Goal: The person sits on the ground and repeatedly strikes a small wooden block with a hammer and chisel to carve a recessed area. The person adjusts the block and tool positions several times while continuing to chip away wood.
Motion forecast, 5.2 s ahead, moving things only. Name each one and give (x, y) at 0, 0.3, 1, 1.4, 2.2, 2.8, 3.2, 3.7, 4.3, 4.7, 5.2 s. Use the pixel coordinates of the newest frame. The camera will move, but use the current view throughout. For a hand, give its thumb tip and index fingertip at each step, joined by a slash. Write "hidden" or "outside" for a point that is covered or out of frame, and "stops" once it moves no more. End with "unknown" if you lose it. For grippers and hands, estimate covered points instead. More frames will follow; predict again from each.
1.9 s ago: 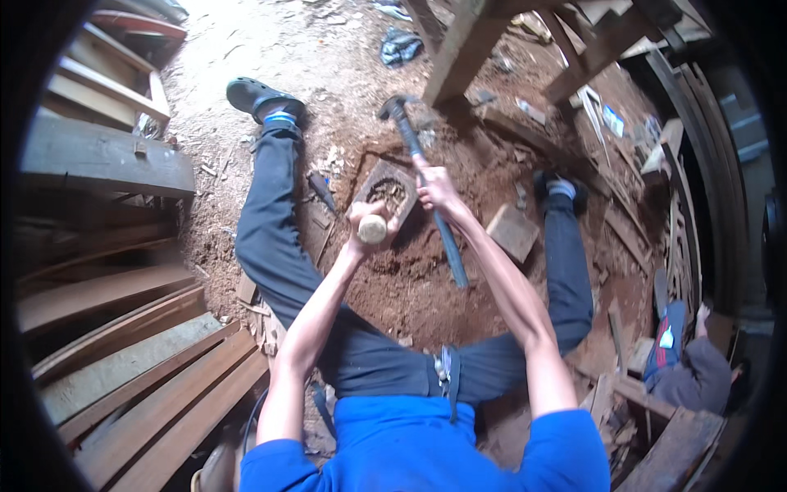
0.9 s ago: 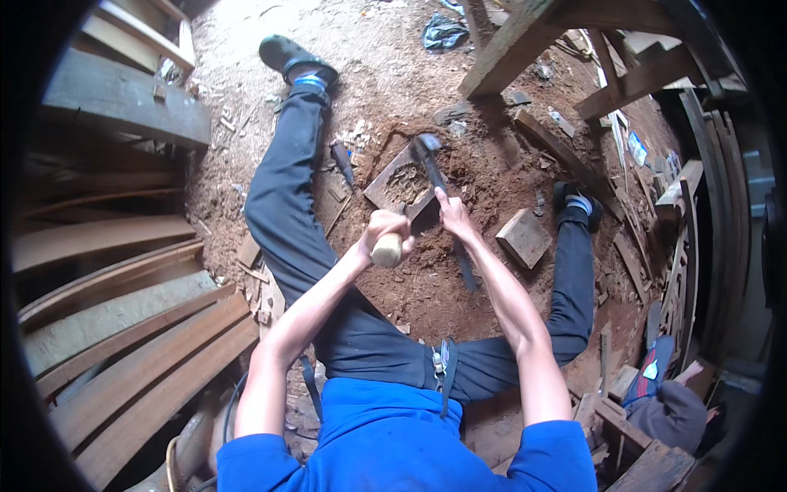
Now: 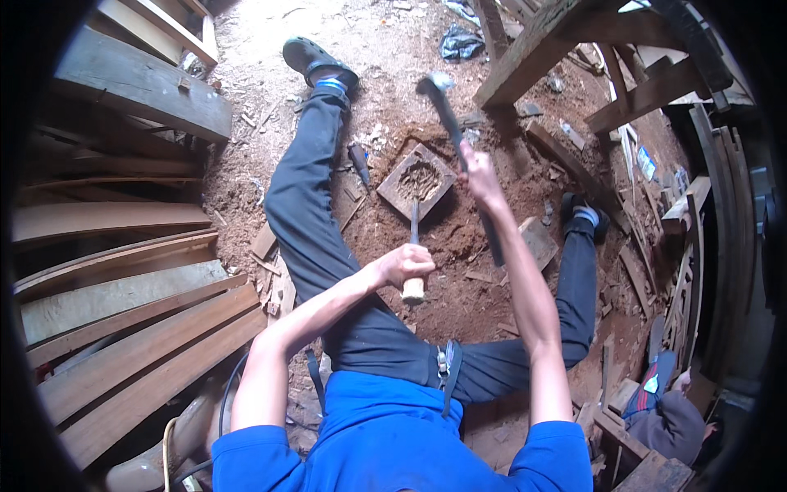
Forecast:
claw hammer with blue-grey handle: (464, 150) (449, 165) (470, 198) (457, 257) (469, 250) (474, 276) (472, 277) (471, 277) (471, 278) (475, 276) (688, 283)
chisel with pale wooden handle: (413, 256) (412, 254) (352, 174) (378, 174) (370, 170) (419, 158) (422, 155) (427, 155) (436, 158) (442, 166) (456, 177)
left hand: (423, 285)/(419, 274) (427, 278)/(418, 265) (379, 159)/(371, 167) (398, 164)/(388, 168) (389, 161)/(384, 163) (440, 157)/(433, 155) (442, 155)/(436, 150) (446, 154)/(443, 154) (455, 160)/(451, 161) (465, 167)/(460, 167) (477, 180)/(476, 179)
right hand: (465, 142)/(463, 174) (450, 160)/(451, 190) (465, 187)/(467, 207) (455, 239)/(451, 258) (469, 233)/(465, 252) (475, 261)/(470, 277) (472, 262)/(467, 278) unknown

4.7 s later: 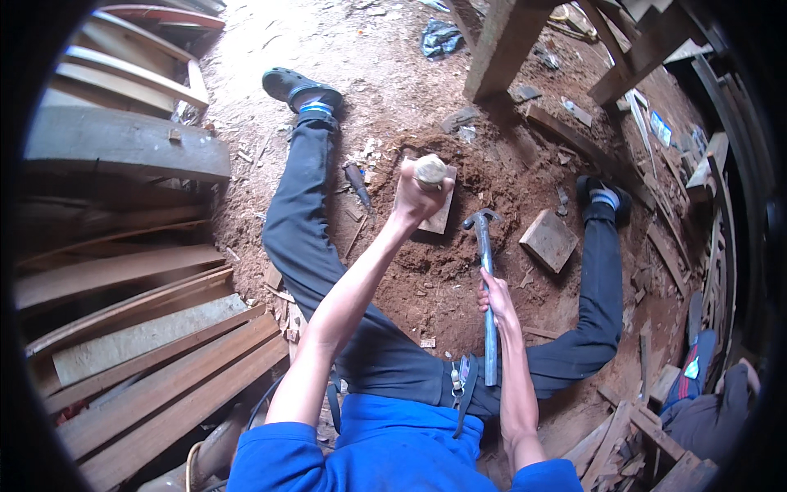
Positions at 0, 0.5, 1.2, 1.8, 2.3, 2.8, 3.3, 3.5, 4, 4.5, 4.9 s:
claw hammer with blue-grey handle: (488, 283) (714, 290) (533, 228) (517, 238) (598, 243) (651, 271) (721, 319) (525, 219) (602, 236) (738, 296) (574, 202)
chisel with pale wooden handle: (428, 176) (444, 185) (451, 178) (451, 177) (459, 174) (460, 173) (459, 170) (456, 166) (458, 166) (455, 164) (454, 160)
left hand: (452, 172)/(447, 173) (467, 184)/(465, 184) (465, 176)/(471, 170) (468, 177)/(475, 170) (471, 177)/(478, 164) (474, 175)/(476, 166) (470, 176)/(477, 162) (466, 167)/(473, 158) (470, 168)/(476, 158) (464, 166)/(475, 150) (465, 160)/(472, 156)
right hand: (484, 268)/(484, 287) (649, 352)/(619, 345) (543, 269)/(543, 291) (517, 254)/(526, 291) (573, 268)/(557, 268) (636, 274)/(600, 287) (719, 359)/(668, 318) (536, 238)/(533, 279) (593, 247)/(566, 266) (740, 321)/(680, 293) (585, 239)/(563, 271)

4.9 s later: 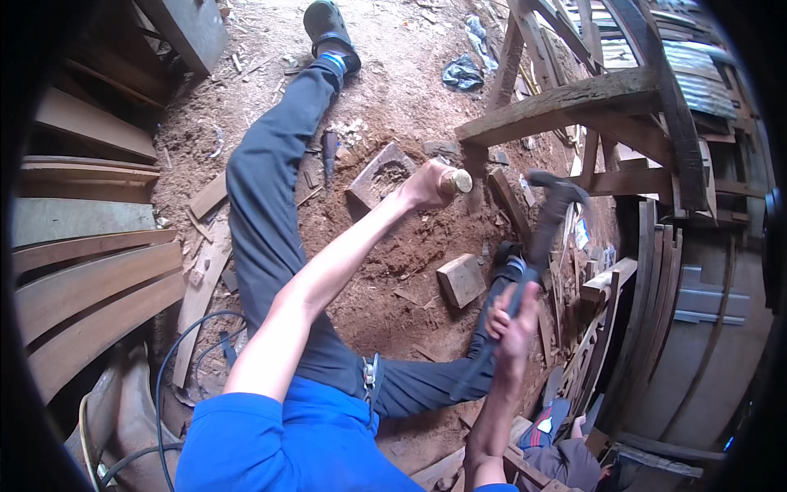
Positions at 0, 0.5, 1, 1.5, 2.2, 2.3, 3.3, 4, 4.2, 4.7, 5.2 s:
claw hammer with blue-grey handle: (535, 264) (499, 259) (540, 264) (658, 341) (598, 307) (560, 284) (429, 292) (536, 225) (416, 233) (493, 211) (466, 195)
chisel with pale wooden handle: (444, 184) (446, 178) (446, 180) (447, 178) (446, 179) (445, 179) (427, 185) (412, 223) (417, 210) (405, 233) (401, 239)
left hand: (453, 189)/(461, 190) (454, 183)/(462, 181) (453, 184)/(459, 183) (454, 183)/(461, 181) (455, 183)/(462, 181) (455, 183)/(462, 181) (442, 193)/(438, 192) (431, 232)/(425, 225) (429, 232)/(425, 223) (428, 235)/(413, 234) (425, 242)/(413, 243)
right hand: (533, 292)/(505, 309) (503, 267)/(482, 294) (533, 264)/(509, 288) (663, 361)/(632, 335) (604, 317)/(567, 308) (552, 286)/(523, 292) (434, 285)/(422, 306) (515, 235)/(491, 234) (410, 215)/(406, 231) (478, 226)/(450, 233) (473, 205)/(453, 225)

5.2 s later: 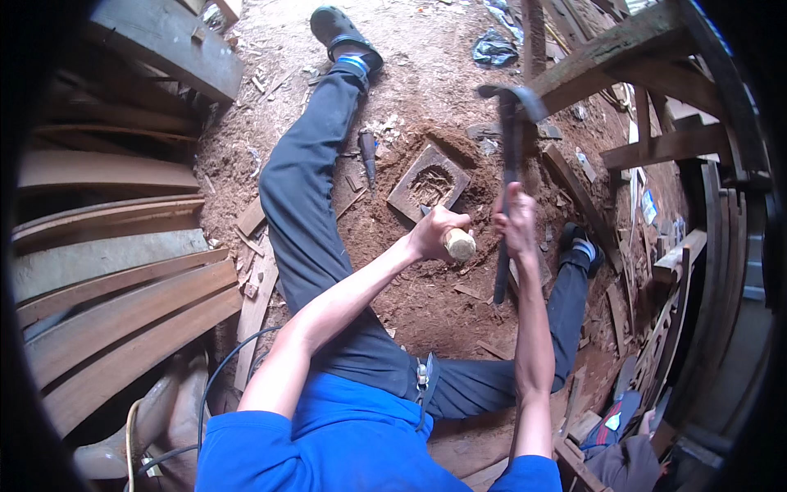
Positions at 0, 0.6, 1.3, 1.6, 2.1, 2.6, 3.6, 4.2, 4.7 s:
claw hammer with blue-grey handle: (510, 178) (490, 202) (482, 193) (501, 159) (464, 220) (461, 273) (466, 277) (473, 284) (471, 282)
chisel with pale wooden handle: (446, 235) (447, 249) (432, 255) (431, 255) (423, 256) (390, 144) (399, 191) (406, 196) (437, 189)
wooden block with carved recess: (429, 186) (429, 186) (429, 186) (429, 186) (429, 186) (437, 181) (438, 194) (466, 200) (467, 205)
left hand: (473, 235)/(459, 237) (466, 266)/(458, 260) (452, 275)/(437, 268) (447, 279)/(437, 268) (438, 279)/(429, 271) (421, 146)/(410, 151) (422, 195)/(414, 195) (430, 192)/(420, 194) (458, 187)/(451, 185)
right hand: (518, 189)/(502, 214) (495, 194)/(487, 220) (486, 177)/(479, 204) (498, 181)/(488, 205) (468, 205)/(459, 228) (461, 261)/(455, 279) (460, 268)/(461, 280) (470, 274)/(469, 287) (468, 273)/(467, 285)

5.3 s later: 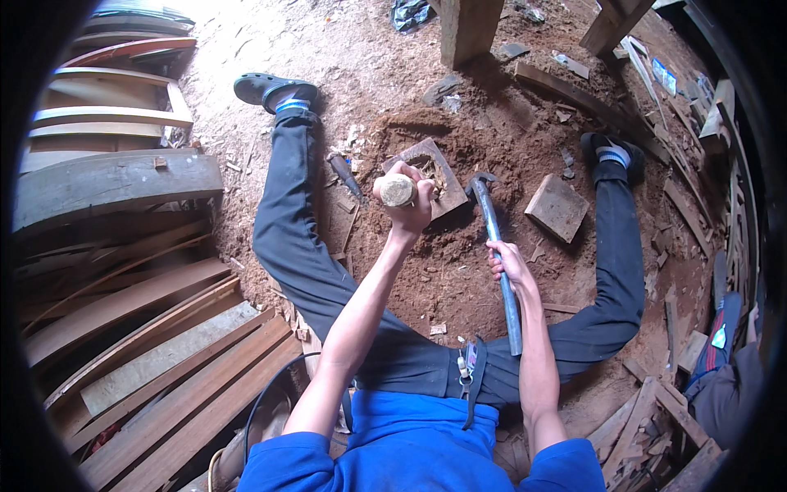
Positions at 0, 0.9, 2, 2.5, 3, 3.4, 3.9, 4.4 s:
chisel with pale wooden handle: (401, 192) (451, 260) (384, 168) (390, 158) (393, 157) (393, 156) (391, 155) (409, 139)
left hand: (423, 179)/(415, 182) (469, 290)/(471, 288) (412, 148)/(405, 165) (416, 141)/(402, 144) (418, 145)/(398, 138) (414, 139)/(408, 147) (412, 140)/(404, 147) (425, 126)/(426, 133)

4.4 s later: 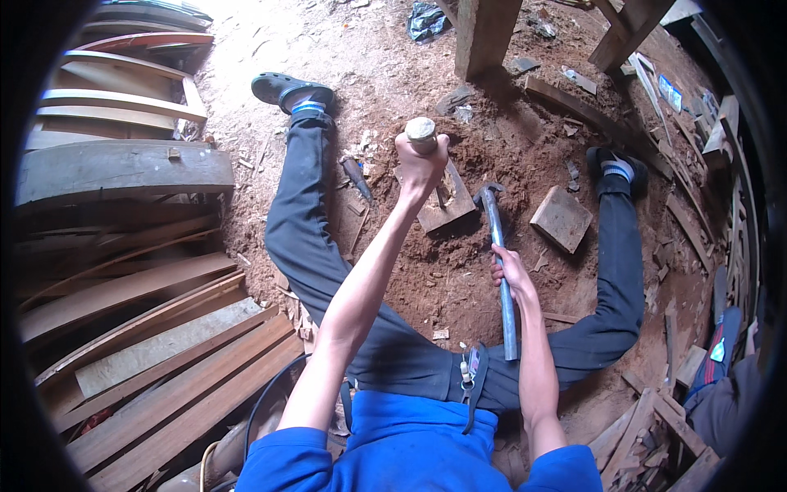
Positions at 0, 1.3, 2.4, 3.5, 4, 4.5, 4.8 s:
claw hammer with blue-grey handle: (500, 258) (501, 257) (508, 258) (508, 255) (584, 261) (575, 272) (648, 299)
chisel with pale wooden handle: (423, 145) (435, 140) (428, 152) (448, 172) (462, 187) (476, 189) (477, 187)
left hand: (439, 133)/(439, 139) (451, 133)/(450, 139) (447, 137)/(443, 143) (471, 162)/(460, 165) (487, 183)/(479, 183) (499, 185)/(495, 181) (503, 180)/(500, 173)
right hand: (494, 244)/(496, 261) (493, 243)/(496, 259) (501, 242)/(503, 258) (500, 243)/(502, 258) (592, 278)/(573, 303) (584, 285)/(572, 316) (637, 331)/(603, 330)

